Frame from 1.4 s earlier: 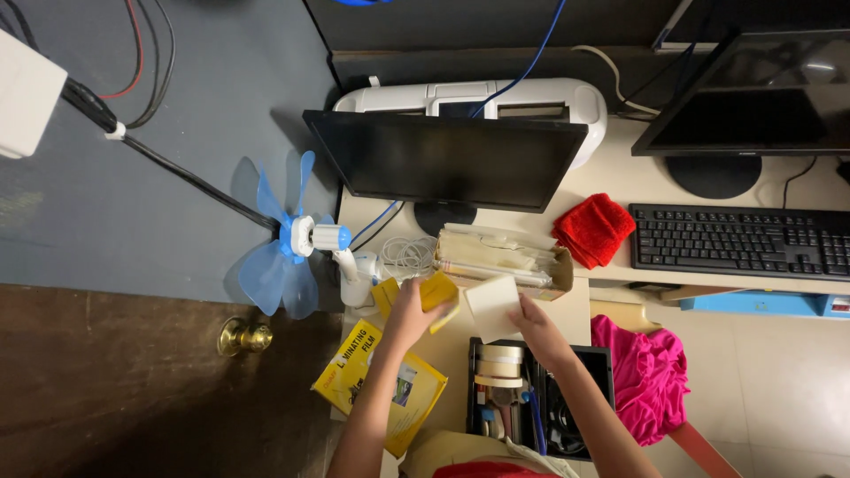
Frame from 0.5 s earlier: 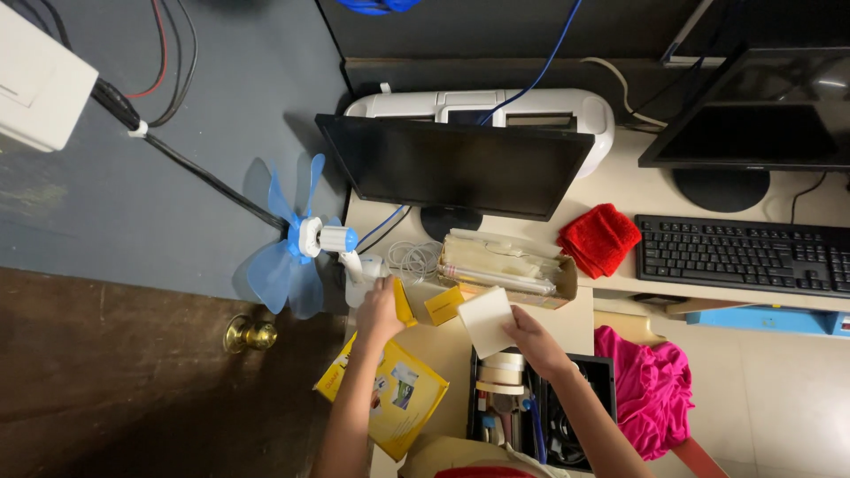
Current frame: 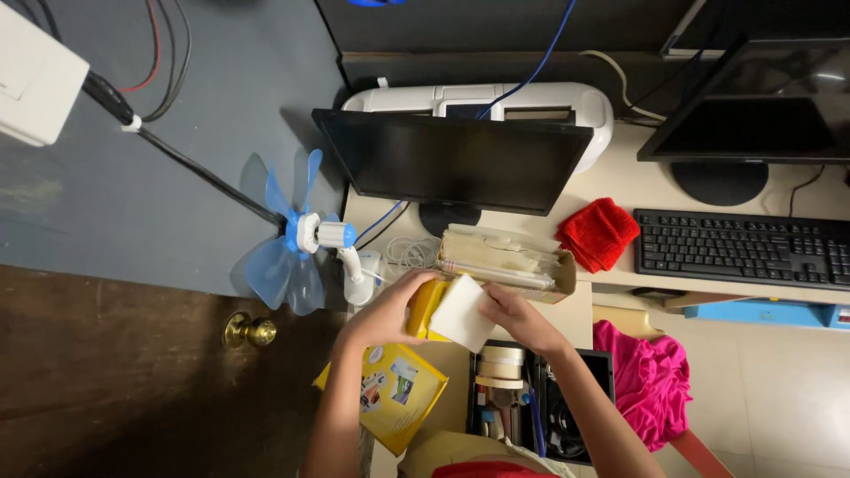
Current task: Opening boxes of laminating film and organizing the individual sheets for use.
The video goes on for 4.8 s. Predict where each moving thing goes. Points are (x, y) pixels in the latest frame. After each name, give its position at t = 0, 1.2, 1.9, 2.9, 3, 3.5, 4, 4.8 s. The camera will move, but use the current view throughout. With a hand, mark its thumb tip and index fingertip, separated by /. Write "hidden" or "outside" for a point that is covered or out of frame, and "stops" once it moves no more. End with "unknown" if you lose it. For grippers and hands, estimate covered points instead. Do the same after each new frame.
thick stack of white laminating sheets: (464, 313) (446, 336) (450, 307) (393, 287) (398, 290) (392, 291) (381, 286) (390, 283)
medium yellow laminating film box: (426, 309) (406, 326) (368, 282) hidden hidden hidden hidden hidden
left hand: (425, 340)/(439, 277) (407, 354)/(433, 297) (369, 253)/(353, 223) (388, 274)/(407, 262) (393, 277)/(404, 261) (391, 280)/(407, 267) (379, 273)/(408, 268) (377, 252)/(421, 265)
right hand: (482, 307)/(474, 300) (461, 333)/(445, 303) (460, 311)/(454, 289) (413, 298)/(437, 273) (422, 293)/(443, 276) (428, 289)/(445, 276) (387, 338)/(386, 301) (411, 327)/(400, 291)

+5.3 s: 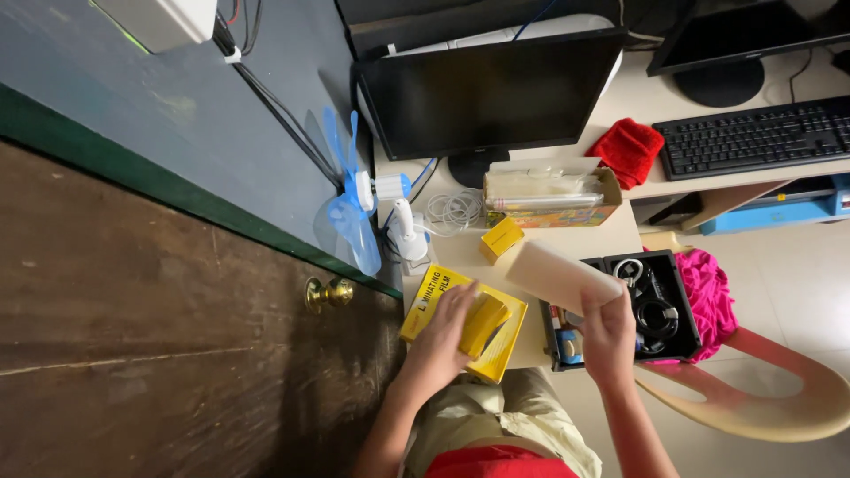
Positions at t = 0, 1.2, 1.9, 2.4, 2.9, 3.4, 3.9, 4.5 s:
thick stack of white laminating sheets: (562, 279) (509, 353) (504, 352) (507, 352) (508, 321) (452, 332) (477, 351) (483, 346)
medium yellow laminating film box: (483, 325) (487, 324) (510, 340) (524, 346) (522, 325) (522, 325) hidden hidden
left hand: (479, 358)/(478, 285) (474, 322)/(463, 321) (464, 323)/(463, 316) (464, 317)/(467, 307) (462, 339)/(475, 306) (476, 347)/(468, 299) (490, 357)/(501, 324) (448, 302)/(514, 327)
right hand: (588, 290)/(587, 276) (516, 353)/(507, 339) (513, 348)/(507, 337) (519, 349)/(507, 334) (537, 311)/(528, 294) (479, 341)/(486, 336) (489, 338)/(485, 316) (493, 328)/(485, 299)

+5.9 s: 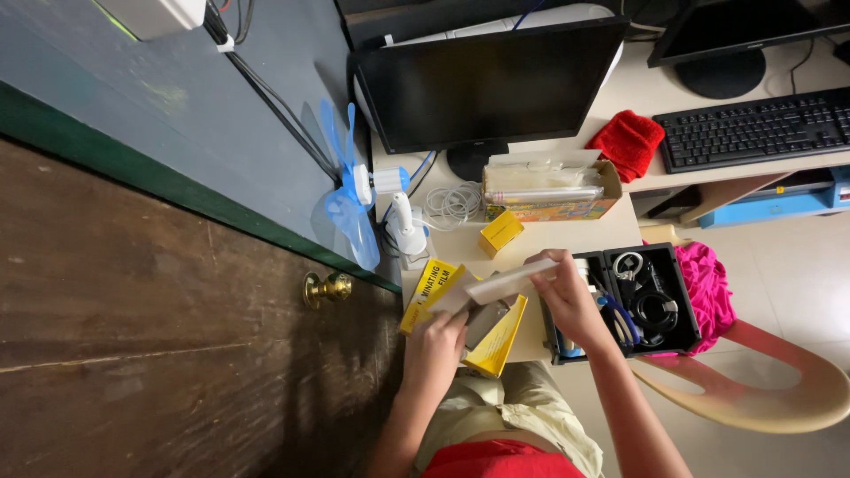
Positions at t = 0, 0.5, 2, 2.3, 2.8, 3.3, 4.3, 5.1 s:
thick stack of white laminating sheets: (510, 280) (485, 316) (503, 304) (499, 308) (509, 306) (503, 308) hidden hidden
medium yellow laminating film box: (483, 321) (478, 308) (492, 317) (494, 318) (501, 313) (498, 315) (543, 398) (543, 398)
left hand: (464, 329)/(465, 318) (466, 326)/(469, 303) (487, 325)/(487, 300) (487, 318)/(490, 305) (492, 306)/(502, 282) (493, 302)/(506, 280) (621, 264)/(623, 251) (626, 269)/(615, 243)
right hand: (535, 277)/(538, 262) (512, 309)/(509, 302) (522, 320)/(507, 288) (517, 300)/(525, 282) (525, 305)/(525, 270) (509, 295)/(525, 279) (577, 271)/(575, 251) (603, 243)/(602, 241)

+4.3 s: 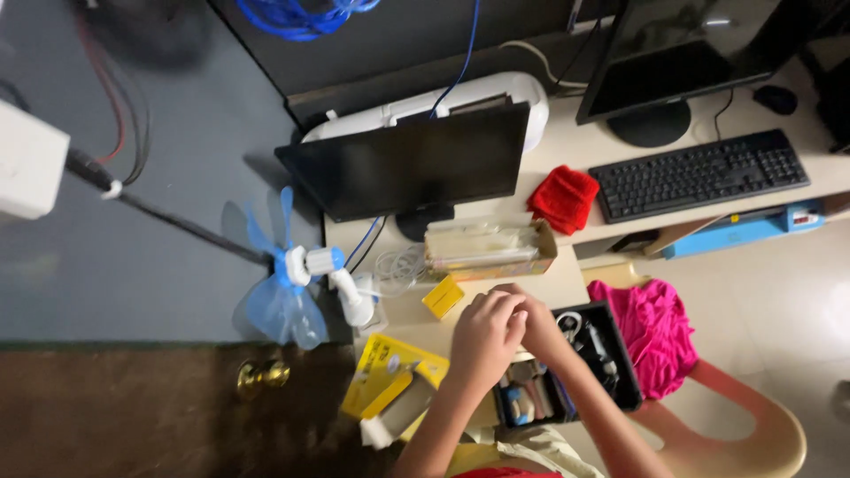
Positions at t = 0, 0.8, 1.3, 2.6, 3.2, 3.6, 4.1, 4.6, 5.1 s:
medium yellow laminating film box: (402, 404) (402, 404) (402, 404) (402, 404) (495, 408) (466, 363) (463, 347) (487, 347) (509, 419)
thin stack of white laminating sheets: hidden hidden (526, 270) (545, 410) (551, 421) (491, 399) (488, 395) (508, 378) (574, 323)
left hand: (522, 314)/(522, 301) (564, 292)/(549, 268) (569, 296)/(554, 266) (559, 412)/(566, 401) (508, 436)/(462, 384) (474, 387)/(446, 344) (463, 372)/(444, 335) (492, 379)/(476, 342) (558, 359)/(546, 327)
right hand: (500, 314)/(495, 295) (544, 265)/(543, 263) (527, 264)/(534, 257) (558, 404)/(542, 391) (567, 400)/(557, 389) (504, 389)/(492, 384) (500, 385)/(483, 377) (522, 376)/(515, 371) (603, 306)/(595, 301)

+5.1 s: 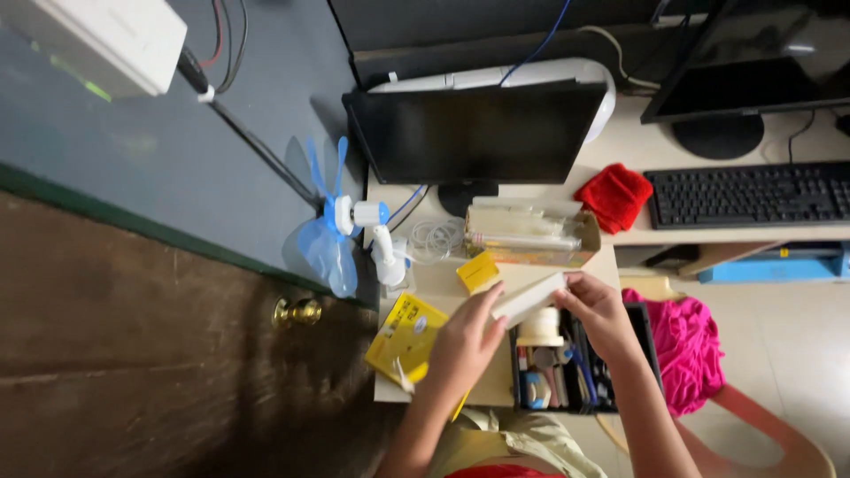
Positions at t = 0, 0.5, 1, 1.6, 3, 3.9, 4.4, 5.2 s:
medium yellow laminating film box: (418, 376) (418, 376) (418, 376) (418, 376) (487, 314) (491, 326) (491, 328) (484, 324)
thin stack of white laminating sheets: (529, 297) (561, 267) (550, 238) (545, 240) hidden hidden hidden hidden
left hand: (504, 319)/(500, 287) (554, 298)/(545, 267) (567, 300)/(558, 282) (566, 312)/(562, 299) (474, 302)/(468, 293) (476, 330)/(474, 307) (469, 340)/(474, 313) (484, 348)/(470, 310)
right hand: (561, 292)/(554, 287) (580, 265)/(580, 259) (565, 232)/(562, 227) (563, 250)/(562, 223) (506, 336)/(499, 309) (513, 332)/(516, 308) (512, 341)/(504, 321) (506, 337)/(496, 320)

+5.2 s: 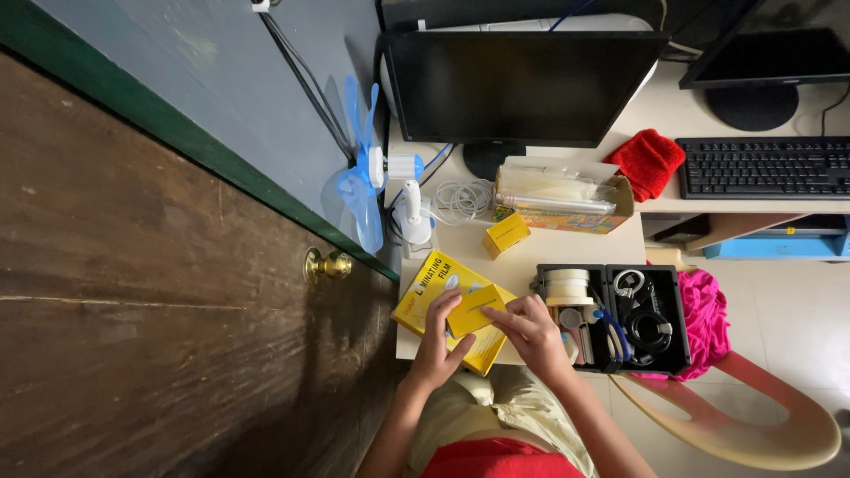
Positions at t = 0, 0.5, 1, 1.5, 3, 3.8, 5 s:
medium yellow laminating film box: (474, 311) (476, 310) (475, 308) (475, 305) (477, 327) (509, 348) (502, 355)
small yellow box: (506, 234) (506, 234) (506, 234) (506, 234) (506, 234) (529, 249) (604, 308)
left hand: (474, 336)/(459, 298) (473, 338)/(467, 306) (467, 332)/(473, 310) (472, 331)/(469, 298) (458, 310)/(448, 294) (499, 298)/(493, 285) (593, 337)/(561, 300)
right hand: (496, 326)/(486, 308) (512, 327)/(488, 308) (510, 325)/(506, 317) (504, 325)/(506, 297) (489, 313)/(490, 279) (533, 264)/(513, 231) (569, 263)/(566, 257)

